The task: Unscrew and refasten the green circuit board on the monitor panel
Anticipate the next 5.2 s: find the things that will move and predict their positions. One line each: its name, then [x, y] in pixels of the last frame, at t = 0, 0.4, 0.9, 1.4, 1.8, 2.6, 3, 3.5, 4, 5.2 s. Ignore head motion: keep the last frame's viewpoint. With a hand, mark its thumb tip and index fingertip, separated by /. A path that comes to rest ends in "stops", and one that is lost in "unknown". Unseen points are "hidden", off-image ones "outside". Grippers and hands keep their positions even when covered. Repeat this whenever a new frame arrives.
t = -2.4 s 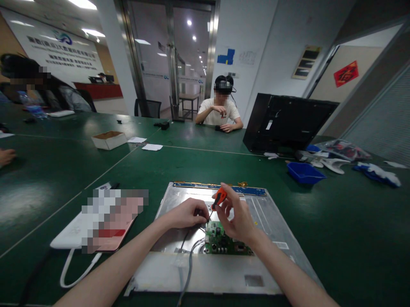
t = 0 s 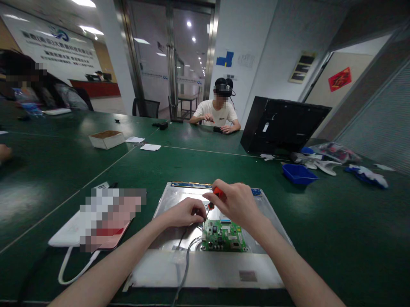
right hand: [208, 191]/[215, 196] [205, 202]/[209, 196] [210, 196]/[212, 193] [208, 198]/[213, 198] [207, 198]/[212, 193] [213, 201]/[209, 194] [214, 198]/[209, 193] [212, 197]/[211, 192] [213, 198]/[211, 192] [208, 201]/[212, 194]

